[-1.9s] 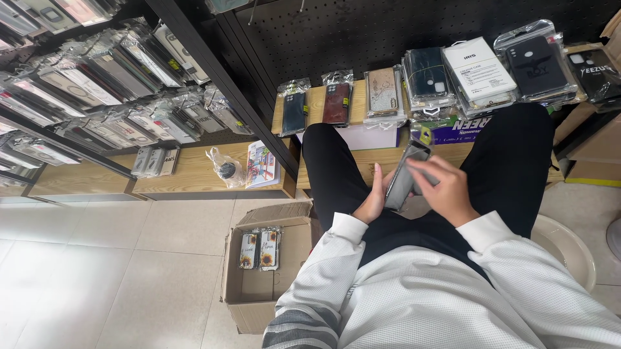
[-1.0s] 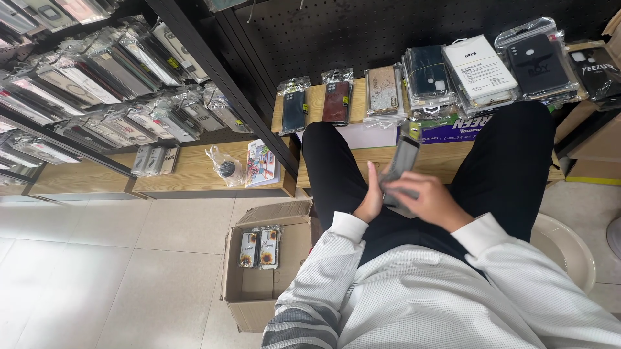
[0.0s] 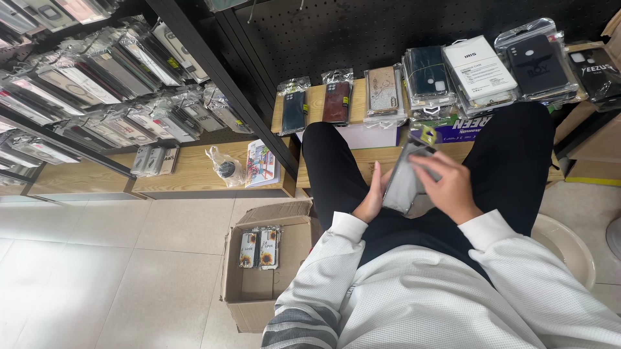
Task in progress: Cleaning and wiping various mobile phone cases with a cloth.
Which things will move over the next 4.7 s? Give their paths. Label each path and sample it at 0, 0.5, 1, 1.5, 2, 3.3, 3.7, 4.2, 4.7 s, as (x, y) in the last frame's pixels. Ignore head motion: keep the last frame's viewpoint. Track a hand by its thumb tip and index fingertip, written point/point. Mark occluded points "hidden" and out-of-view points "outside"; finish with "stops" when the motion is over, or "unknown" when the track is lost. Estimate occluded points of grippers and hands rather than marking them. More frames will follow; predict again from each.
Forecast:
black phone case in plastic bag: (406, 176) (401, 171) (394, 166) (392, 166) (402, 171) (413, 177) (391, 163) (406, 172) (401, 171)
gray cleaning cloth: (426, 169) (411, 192) (418, 183) (421, 181) (430, 167) (437, 162) (413, 183) (434, 165) (431, 167)
left hand: (381, 163)/(410, 160) (380, 160)/(398, 155) (394, 170)/(388, 155) (391, 172)/(384, 153) (399, 180)/(397, 159) (413, 186)/(416, 170) (391, 171)/(384, 151) (405, 183)/(401, 158) (401, 178)/(393, 157)
right hand: (417, 165)/(408, 159) (402, 181)/(392, 177) (411, 173)/(403, 167) (413, 171)/(404, 166) (423, 159)/(415, 153) (429, 155)/(424, 151) (404, 179)/(399, 176) (424, 158)/(419, 153) (421, 162)/(418, 156)

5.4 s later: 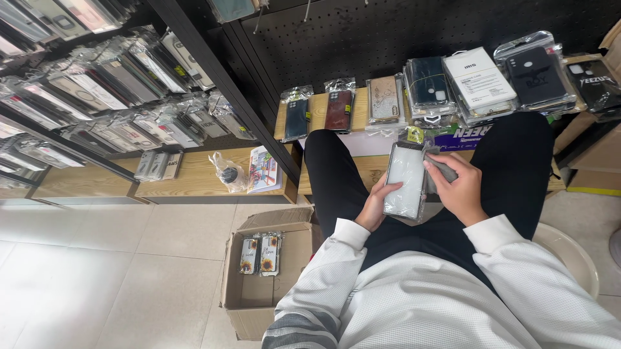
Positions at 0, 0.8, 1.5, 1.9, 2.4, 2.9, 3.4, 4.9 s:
black phone case in plastic bag: (405, 180) (403, 179) (414, 187) (410, 181) (399, 173) (409, 181) (393, 173) (407, 183)
gray cleaning cloth: (440, 172) (433, 174) (431, 174) (415, 188) (398, 198) (437, 171) (420, 183) (443, 166)
left hand: (403, 187)/(395, 165) (401, 185)/(394, 164) (408, 175)/(422, 172) (391, 172)/(416, 167) (369, 168)/(392, 163) (404, 178)/(412, 167) (389, 174)/(383, 164) (402, 187)/(401, 169)
right hand: (427, 162)/(425, 158) (422, 166)/(420, 163) (421, 169)/(416, 164) (407, 182)/(403, 180) (394, 197)/(388, 195) (425, 164)/(421, 160) (412, 178)/(405, 174) (431, 157)/(432, 155)

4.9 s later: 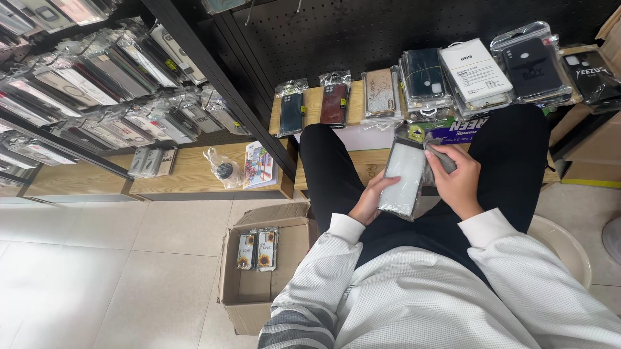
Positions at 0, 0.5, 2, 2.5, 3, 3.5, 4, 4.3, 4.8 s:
black phone case in plastic bag: (403, 177) (412, 185) (404, 176) (406, 180) (415, 162) (400, 148) (275, 103) (284, 112) (286, 113)
gray cleaning cloth: (440, 160) (422, 168) (438, 166) (424, 197) (439, 180) (438, 177) (434, 179) stops
left hand: (398, 182)/(397, 164) (411, 192)/(416, 173) (397, 171)/(400, 170) (396, 174)/(404, 176) (380, 163)/(402, 170) (386, 162)/(391, 163) (275, 116)/(269, 124) (284, 122)/(281, 126) (292, 128)/(275, 126)
right hand: (427, 152)/(428, 149) (409, 164)/(406, 162) (424, 154)/(425, 151) (420, 163)/(414, 156) (434, 144)/(434, 153) (438, 143)/(436, 149) (428, 152)/(428, 153) stops

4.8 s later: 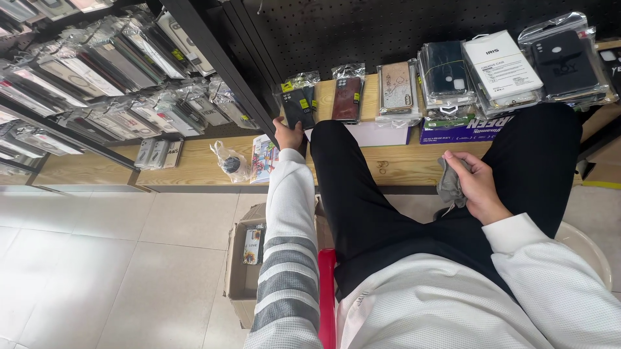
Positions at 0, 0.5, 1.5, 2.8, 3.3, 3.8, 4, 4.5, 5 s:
black phone case in plastic bag: (296, 107) (301, 96) (348, 96) stops
gray cleaning cloth: (450, 182) (449, 183) (450, 184) (448, 185) (447, 163) (413, 171) (441, 164) (408, 177) (417, 173)
dark blue phone case in plastic bag: (310, 94) (307, 96) (304, 99) (278, 72) (400, 154) (428, 158) (439, 168) (431, 169) (432, 166)
left hand: (301, 122)/(283, 119) (296, 109)/(284, 101) (315, 110)/(301, 109) (292, 95)/(284, 90) (384, 178)/(374, 142) (396, 187)/(391, 151) (402, 194)/(406, 158) (392, 162)/(388, 144) (397, 161)/(392, 144)
right hand: (444, 156)/(445, 155) (442, 156)/(443, 156) (442, 157)/(443, 157) (442, 158)/(445, 152) (440, 158)/(451, 143) (418, 182)/(407, 173) (441, 167)/(433, 154) (412, 189)/(401, 180) (418, 184)/(408, 176)

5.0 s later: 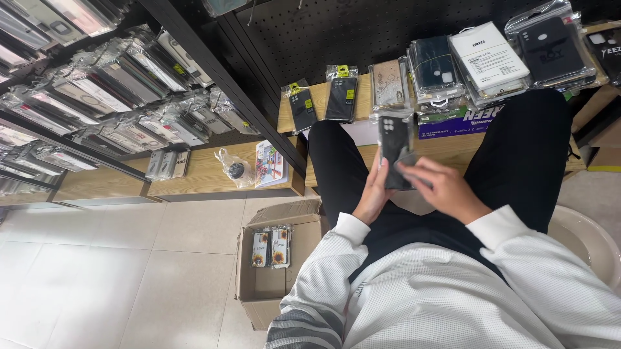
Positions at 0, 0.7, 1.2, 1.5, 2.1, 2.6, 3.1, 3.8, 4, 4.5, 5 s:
gray cleaning cloth: (410, 167) (414, 159) (436, 150) (411, 162) (410, 161) (414, 158) (417, 157) (408, 166) (429, 147) (417, 154) (407, 162)
dark blue phone case in plastic bag: (395, 151) (400, 152) (411, 160) (402, 154) (400, 155) (401, 155) (404, 156) (407, 159) (418, 167) (411, 162) (402, 163)
left hand: (389, 155)/(385, 140) (388, 159)/(387, 143) (417, 186)/(403, 150) (403, 175)/(390, 146) (404, 176)/(391, 146) (404, 175)/(390, 145) (406, 178)/(394, 147) (409, 182)/(399, 151) (418, 190)/(411, 156) (416, 195)/(406, 152) (377, 154)/(398, 149)
right hand: (412, 177)/(402, 170) (414, 173)/(406, 165) (431, 154)/(423, 143) (414, 174)/(400, 166) (413, 174)/(400, 165) (414, 170)/(404, 162) (416, 168)/(407, 161) (411, 173)/(398, 167) (428, 158)/(417, 146) (419, 168)/(406, 159) (410, 176)/(395, 169)

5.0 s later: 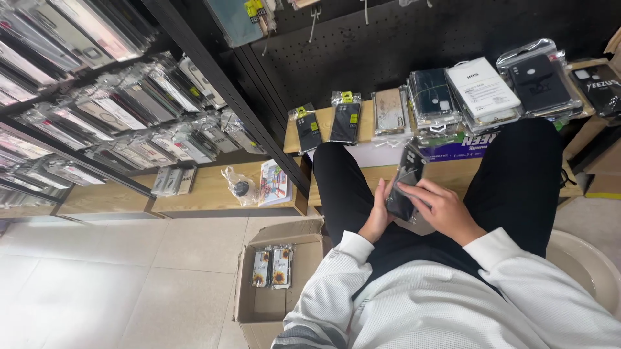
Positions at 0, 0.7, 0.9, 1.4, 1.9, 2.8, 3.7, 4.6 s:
gray cleaning cloth: (410, 181) (411, 182) (426, 173) (414, 180) (398, 193) (403, 187) (428, 172) (439, 174)
left hand: (382, 173)/(401, 170) (386, 176)/(407, 173) (392, 177)/(416, 174) (388, 175)/(410, 175) (376, 174)/(399, 171) (389, 179)/(397, 167) (393, 200)/(398, 170) (393, 198)/(399, 171)
right hand: (412, 195)/(399, 187) (415, 193)/(403, 185) (427, 181)/(413, 170) (417, 191)/(403, 182) (404, 204)/(391, 199) (407, 202)/(394, 196) (427, 178)/(416, 169) (433, 172)/(426, 162)

